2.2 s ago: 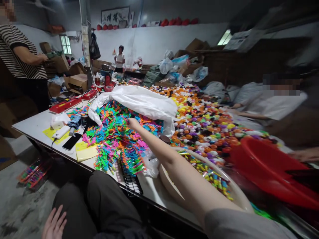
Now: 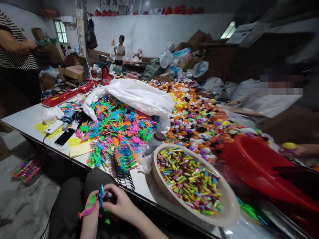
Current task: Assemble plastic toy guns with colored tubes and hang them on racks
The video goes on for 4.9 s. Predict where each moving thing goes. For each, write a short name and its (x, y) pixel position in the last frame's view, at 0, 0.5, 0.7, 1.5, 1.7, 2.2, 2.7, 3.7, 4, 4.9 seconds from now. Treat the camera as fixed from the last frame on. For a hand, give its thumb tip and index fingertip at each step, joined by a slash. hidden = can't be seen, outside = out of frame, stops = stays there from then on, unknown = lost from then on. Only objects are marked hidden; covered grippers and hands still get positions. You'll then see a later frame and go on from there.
bunch of pink and green toy guns: (91, 207) (97, 207) (102, 213) (105, 221) (99, 215) (98, 213) (100, 212) (103, 211) (103, 211) (81, 206)
blue toy gun: (102, 195) (105, 185) (103, 192) (111, 204) (111, 193) (107, 195) (104, 194) (105, 193) (105, 193) hidden
left hand: (100, 195)/(98, 192) (97, 194)/(97, 191) (106, 201)/(103, 196) (114, 212)/(111, 210) (101, 199)/(105, 198) (103, 197)/(103, 202) (102, 194)/(100, 200) (102, 194)/(100, 198) (103, 193)/(100, 200) (82, 194)/(84, 191)
right hand: (102, 208)/(101, 192) (109, 192)/(106, 187) (107, 198)/(106, 195) (111, 195)/(111, 192) (116, 186)/(118, 188) (107, 207)/(110, 206) (113, 193)/(113, 189) (112, 194)/(111, 191) (111, 195)/(110, 194) (163, 156)/(162, 152)

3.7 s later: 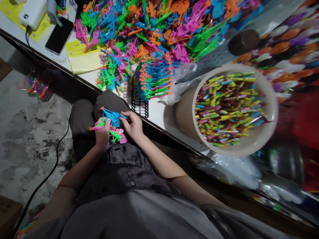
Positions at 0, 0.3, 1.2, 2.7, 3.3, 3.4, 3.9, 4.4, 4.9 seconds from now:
bunch of pink and green toy guns: (110, 130) (110, 130) (89, 124) (94, 133) (107, 117) (106, 119) (106, 119) (106, 120) (108, 121)
left hand: (110, 117)/(107, 121) (110, 117)/(107, 122) (87, 116)/(90, 113) (85, 115)/(86, 120) (100, 116)/(100, 111) (104, 117)/(101, 112) (112, 122)/(102, 118) stops
right hand: (120, 118)/(120, 115) (119, 119)/(118, 117) (223, 73)/(223, 67) (107, 138)/(117, 133) (117, 117)/(126, 119) (116, 118)/(125, 120) (133, 112)/(129, 120) (126, 119)/(127, 115) (127, 121)/(126, 120)

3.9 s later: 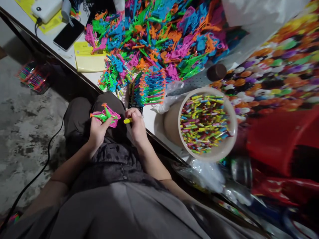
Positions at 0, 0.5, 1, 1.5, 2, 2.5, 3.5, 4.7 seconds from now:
bunch of pink and green toy guns: (107, 116) (107, 117) (108, 118) (107, 120) (106, 122) (112, 121) (109, 124) (112, 121)
yellow tube: (128, 121) (125, 116) (125, 118) (124, 121) (121, 122) (121, 129) (121, 130) (129, 125)
left hand: (113, 119)/(103, 115) (113, 117)/(104, 114) (114, 118)/(104, 116) (113, 122)/(104, 117) (112, 122)/(104, 119) (116, 123)/(108, 117) (114, 126)/(109, 119) (118, 122)/(109, 118)
right hand: (134, 111)/(128, 119) (126, 117)/(127, 115) (127, 119)/(124, 120) (124, 124)/(123, 123) (121, 125)/(121, 125) (119, 131)/(119, 130) (123, 128)/(119, 123) (124, 125)/(127, 124)

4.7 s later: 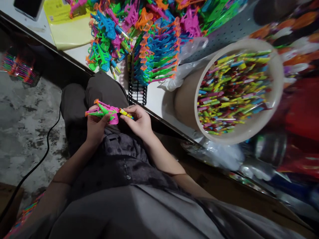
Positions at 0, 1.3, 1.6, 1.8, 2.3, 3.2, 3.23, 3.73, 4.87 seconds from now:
bunch of pink and green toy guns: (105, 112) (80, 106) (76, 103) (79, 104) (96, 111) (109, 104) (114, 102) (130, 90) (155, 69)
left hand: (111, 114)/(102, 109) (80, 103)/(76, 100) (78, 101)/(76, 98) (82, 101)/(77, 99) (107, 109)/(94, 107) (119, 107)/(112, 102) (123, 107)/(116, 101) (112, 59)/(113, 49) (80, 27)/(78, 39)

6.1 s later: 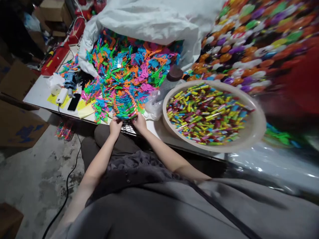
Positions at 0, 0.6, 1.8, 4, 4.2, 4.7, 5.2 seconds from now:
left hand: (123, 121)/(120, 122) (124, 121)/(122, 120) (125, 116)/(122, 118) (129, 128)/(130, 128) (130, 132)/(131, 127) (129, 129)/(127, 129) (125, 127)/(127, 127)

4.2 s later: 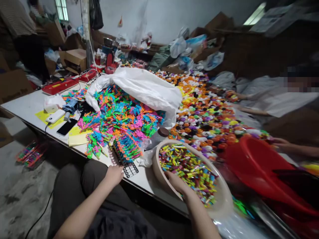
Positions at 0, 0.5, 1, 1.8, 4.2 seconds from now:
left hand: (123, 173)/(124, 167) (122, 170)/(120, 169) (120, 167)/(122, 167) (119, 166)/(123, 164) (156, 144)/(152, 121)
right hand: (165, 179)/(162, 177) (165, 176)/(165, 175) (168, 170)/(169, 171) (142, 143)/(142, 140) unknown

